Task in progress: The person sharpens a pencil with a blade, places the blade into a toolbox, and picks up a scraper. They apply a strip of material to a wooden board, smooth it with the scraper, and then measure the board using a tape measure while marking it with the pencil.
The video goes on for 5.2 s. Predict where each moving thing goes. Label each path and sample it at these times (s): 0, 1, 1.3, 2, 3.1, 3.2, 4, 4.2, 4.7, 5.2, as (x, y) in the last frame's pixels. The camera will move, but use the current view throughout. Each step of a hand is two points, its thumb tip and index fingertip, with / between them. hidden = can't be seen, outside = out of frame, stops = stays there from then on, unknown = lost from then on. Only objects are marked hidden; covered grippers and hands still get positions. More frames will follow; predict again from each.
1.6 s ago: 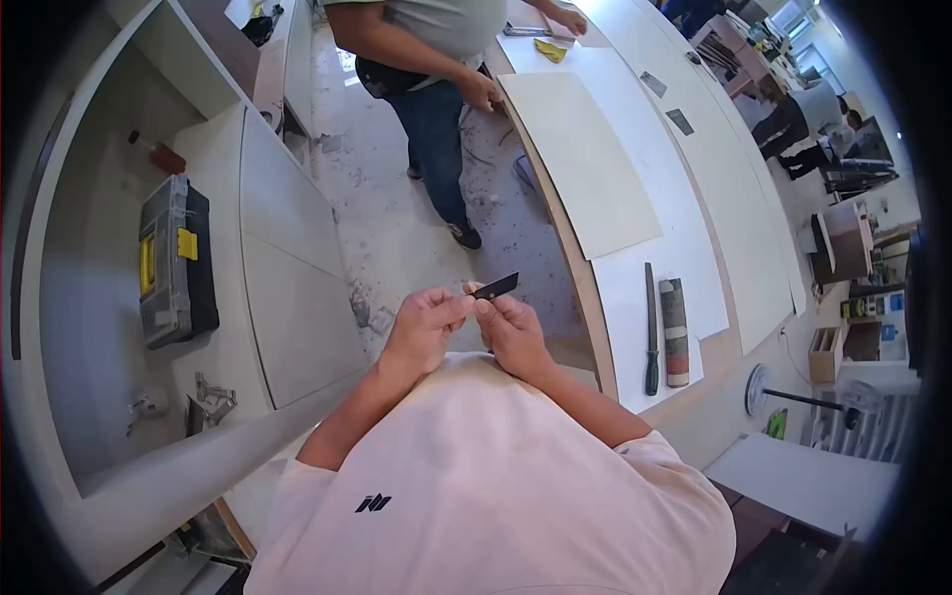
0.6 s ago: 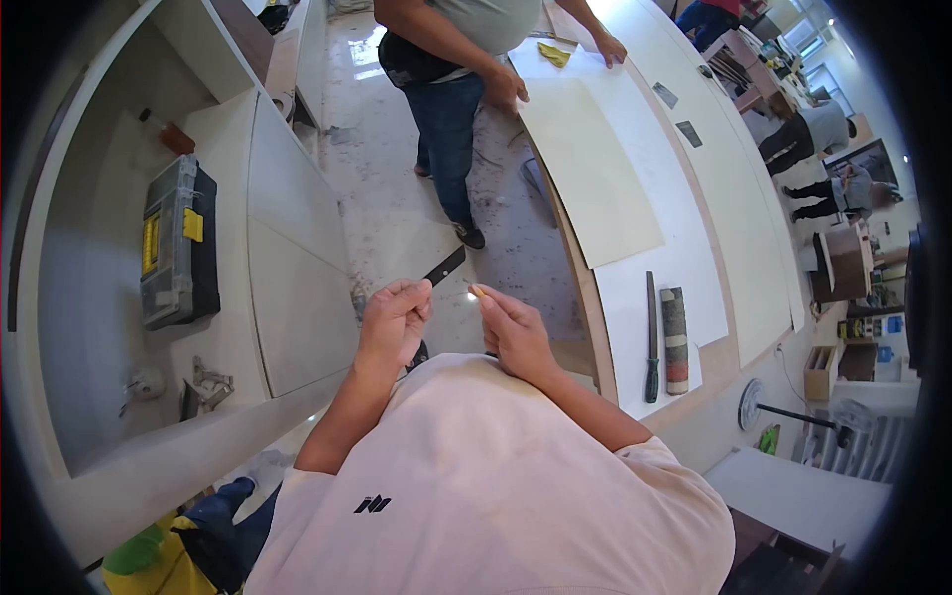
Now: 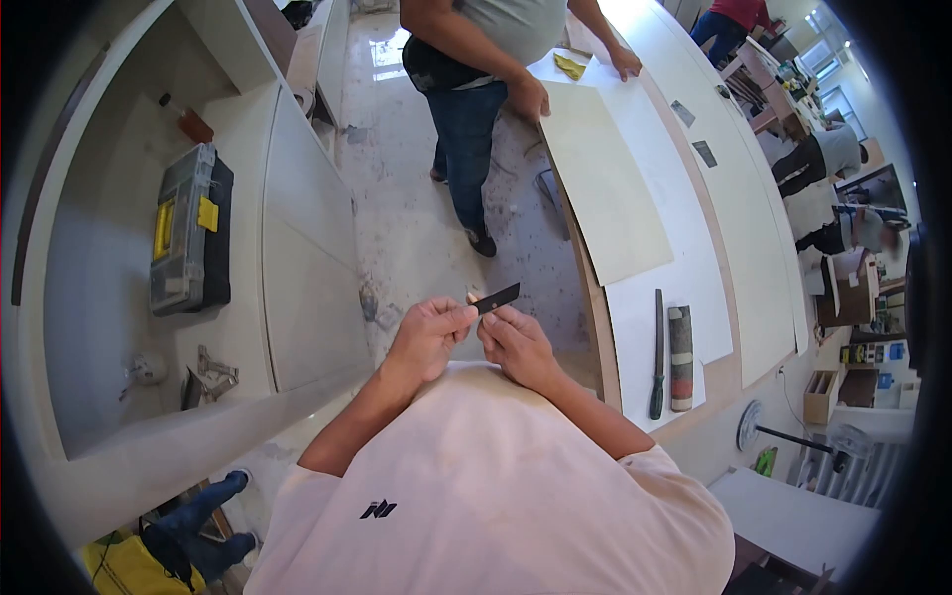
black utility blade: (494, 300) (482, 305) (427, 279) (487, 304) (486, 303) (487, 304) (460, 282) (474, 288) (483, 292) (488, 287)
yellow pencil: (476, 299) (466, 302) (473, 312) (469, 303) (468, 300) (469, 301) (497, 300) (495, 294) (490, 293) (494, 284)
left hand: (468, 310)/(463, 318) (452, 311)/(452, 318) (407, 294)/(407, 301) (461, 311)/(461, 317) (456, 310)/(454, 321) (455, 309)/(453, 320) (435, 294)/(435, 302) (456, 301)/(450, 313) (462, 302)/(461, 312) (467, 298)/(472, 307)
right hand: (489, 317)/(479, 324) (478, 321)/(471, 327) (484, 322)/(466, 307) (483, 318)/(464, 304) (486, 317)/(463, 301) (485, 317)/(464, 303) (510, 310)/(490, 292) (504, 299)/(488, 278) (503, 287)/(498, 302) (503, 284)/(496, 299)

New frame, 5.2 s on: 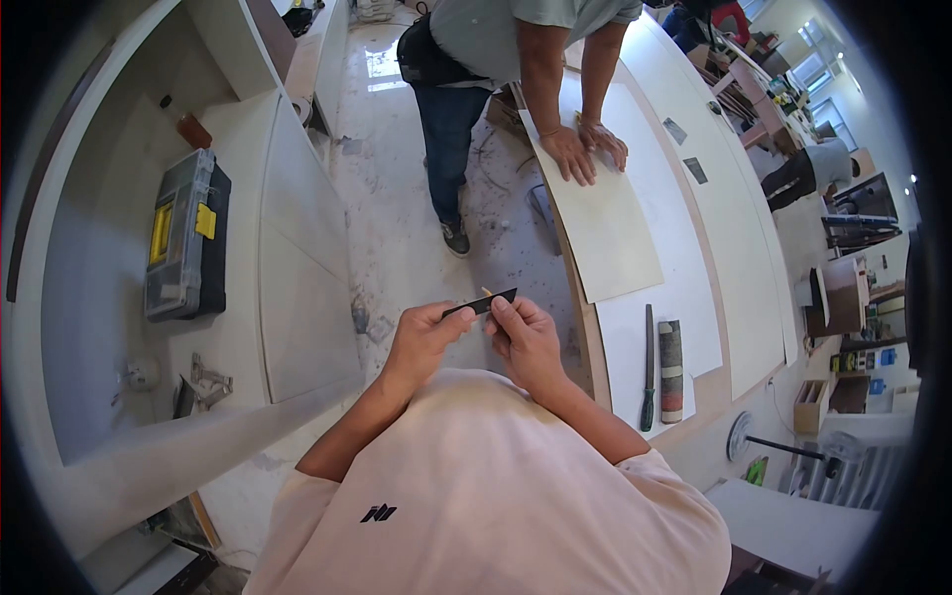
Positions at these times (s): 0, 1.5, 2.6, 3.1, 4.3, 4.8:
black utility blade: (486, 303) (496, 322) (498, 325) (497, 326) (502, 319) (500, 315)
yellow pencil: (492, 300) (490, 331) (487, 325) (493, 336) (498, 327) (497, 325)
right hand: (502, 301)/(494, 315) (490, 338)/(484, 337) (492, 338)/(483, 337) (497, 342)/(487, 346) (502, 334)/(494, 342) (503, 332)/(492, 339)

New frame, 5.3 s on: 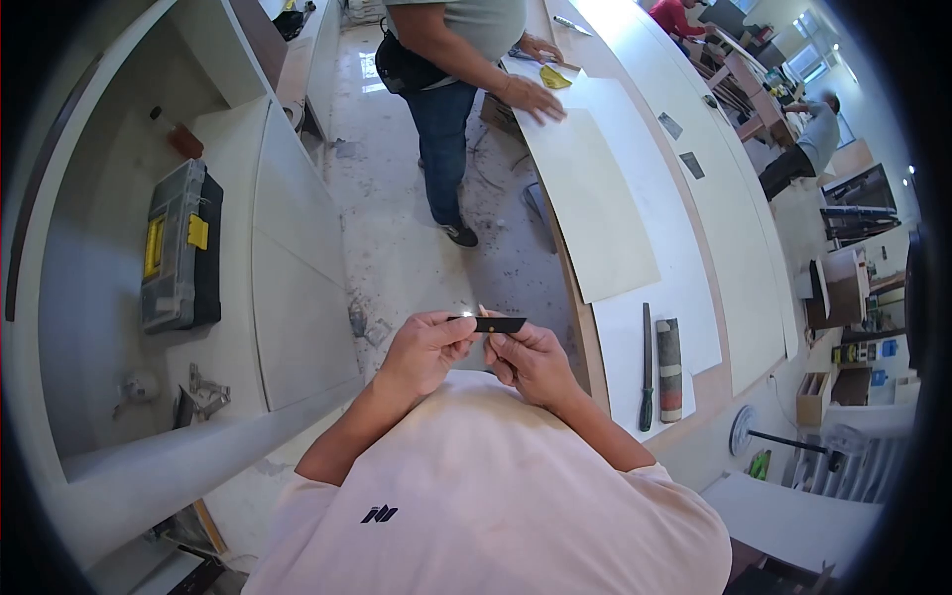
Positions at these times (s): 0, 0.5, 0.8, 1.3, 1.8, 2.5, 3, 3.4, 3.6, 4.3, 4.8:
black utility blade: (492, 324) (495, 327) (432, 284) (492, 332) (484, 334) (462, 332) (465, 328) (464, 326) (473, 331) (417, 295) (473, 329)
yellow pencil: (491, 327) (488, 330) (488, 334) (485, 339) (480, 340) (465, 343) (467, 343) (471, 340) (470, 340) (474, 334) (465, 337)
left hand: (462, 317)/(469, 329) (467, 318)/(472, 329) (409, 288)/(415, 297) (465, 324)/(471, 336) (453, 326)/(459, 337) (432, 329)/(436, 341) (431, 322)/(437, 333) (434, 322)/(440, 333) (442, 328)/(451, 337) (393, 299)/(401, 309) (445, 324)/(458, 330)
right hand: (498, 334)/(479, 316) (496, 339)/(479, 336) (497, 344)/(480, 327) (492, 343)/(474, 322) (487, 346)/(467, 335) (473, 349)/(454, 332) (474, 350)/(457, 346) (478, 343)/(458, 325) (478, 342)/(459, 319) (484, 345)/(466, 324) (472, 346)/(453, 325)

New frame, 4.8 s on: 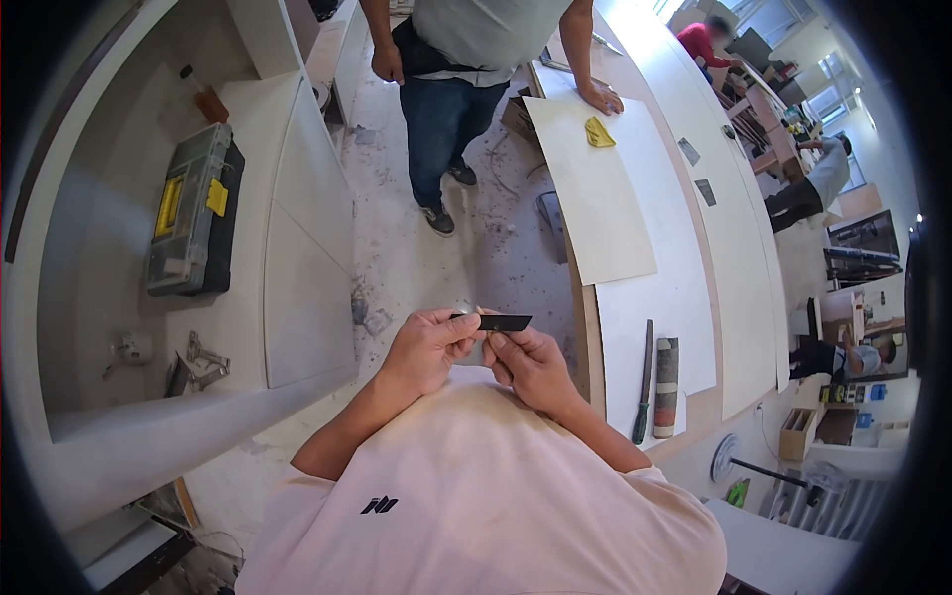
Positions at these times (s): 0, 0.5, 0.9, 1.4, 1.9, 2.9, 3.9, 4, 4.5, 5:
black utility blade: (498, 323) (466, 295) (494, 321) (459, 296) (488, 327) (486, 325) (488, 324) (488, 325) (488, 325) (483, 318)
left hand: (473, 315)/(483, 323) (436, 293)/(445, 305) (467, 314)/(478, 325) (433, 297)/(440, 310) (460, 323)/(477, 321) (455, 319)/(461, 330) (457, 318)/(469, 327) (457, 318)/(470, 326) (460, 316)/(468, 326) (451, 312)/(461, 325)

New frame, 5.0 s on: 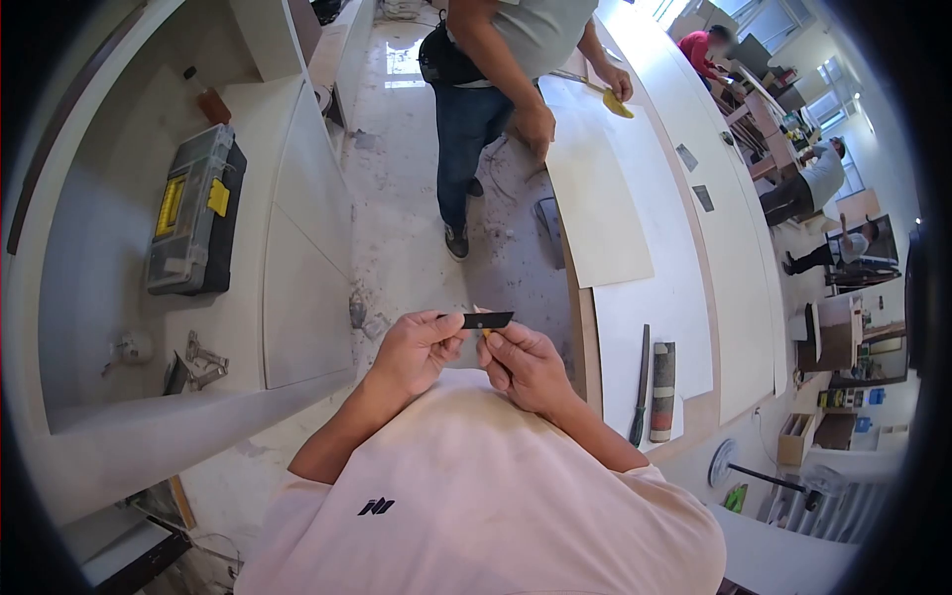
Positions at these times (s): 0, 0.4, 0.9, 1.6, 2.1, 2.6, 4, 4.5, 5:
black utility blade: (480, 320) (486, 322) (489, 325) (478, 313) (477, 308) (487, 324) (486, 324) (488, 322) (469, 304)
left hand: (449, 314)/(458, 327) (456, 313)/(468, 324) (463, 315)/(481, 324) (446, 306)/(451, 320) (447, 305)/(453, 320) (460, 314)/(469, 327) (454, 317)/(462, 333) (460, 314)/(466, 331) (445, 305)/(454, 318)
right hand: (493, 339)/(474, 320) (488, 341)/(471, 319) (489, 338)/(471, 314) (496, 340)/(479, 319) (490, 346)/(475, 322) (487, 342)/(472, 326) (482, 349)/(477, 341) stops

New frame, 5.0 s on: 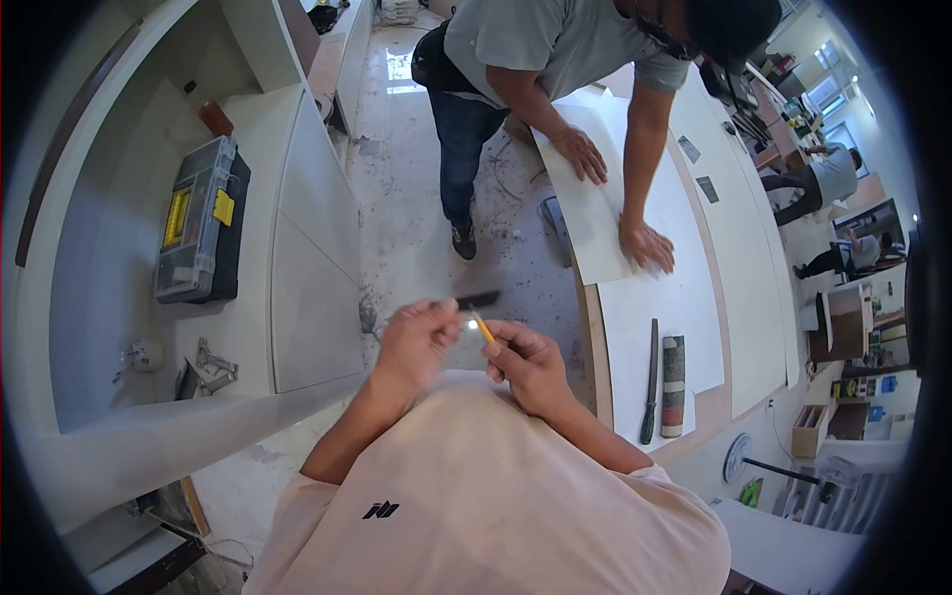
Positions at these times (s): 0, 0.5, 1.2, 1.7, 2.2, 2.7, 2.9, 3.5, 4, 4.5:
black utility blade: (470, 302) (494, 322) (456, 294) (499, 321) (434, 280) (360, 284) (279, 290) (214, 329) (123, 283) (112, 289)
yellow pencil: (485, 330) (490, 327) (496, 324) (497, 331) (503, 323) (460, 285) (382, 212) (200, 195) (157, 180) hidden
gray toolbox with clear lid and yellow latch: (201, 222) (201, 222) (201, 222) (201, 222) (201, 222) (201, 222) (201, 222) (195, 228) (190, 220) (174, 212)
left hand: (446, 303)/(455, 316) (465, 313)/(473, 329) (428, 293)/(436, 305) (470, 313)/(475, 328) (409, 285)/(420, 297) (346, 300)/(365, 301) (281, 312)/(293, 301) (224, 347)/(229, 331) (129, 300)/(135, 285) (106, 290)/(114, 277)
right hand: (490, 347)/(482, 332) (492, 341)/(485, 330) (500, 343)/(493, 327) (498, 344)/(492, 329) (512, 339)/(501, 321) (471, 297)/(457, 289) (392, 230)/(381, 228) (206, 229)/(202, 208) (161, 213)/(160, 198) (178, 273)/(180, 259)

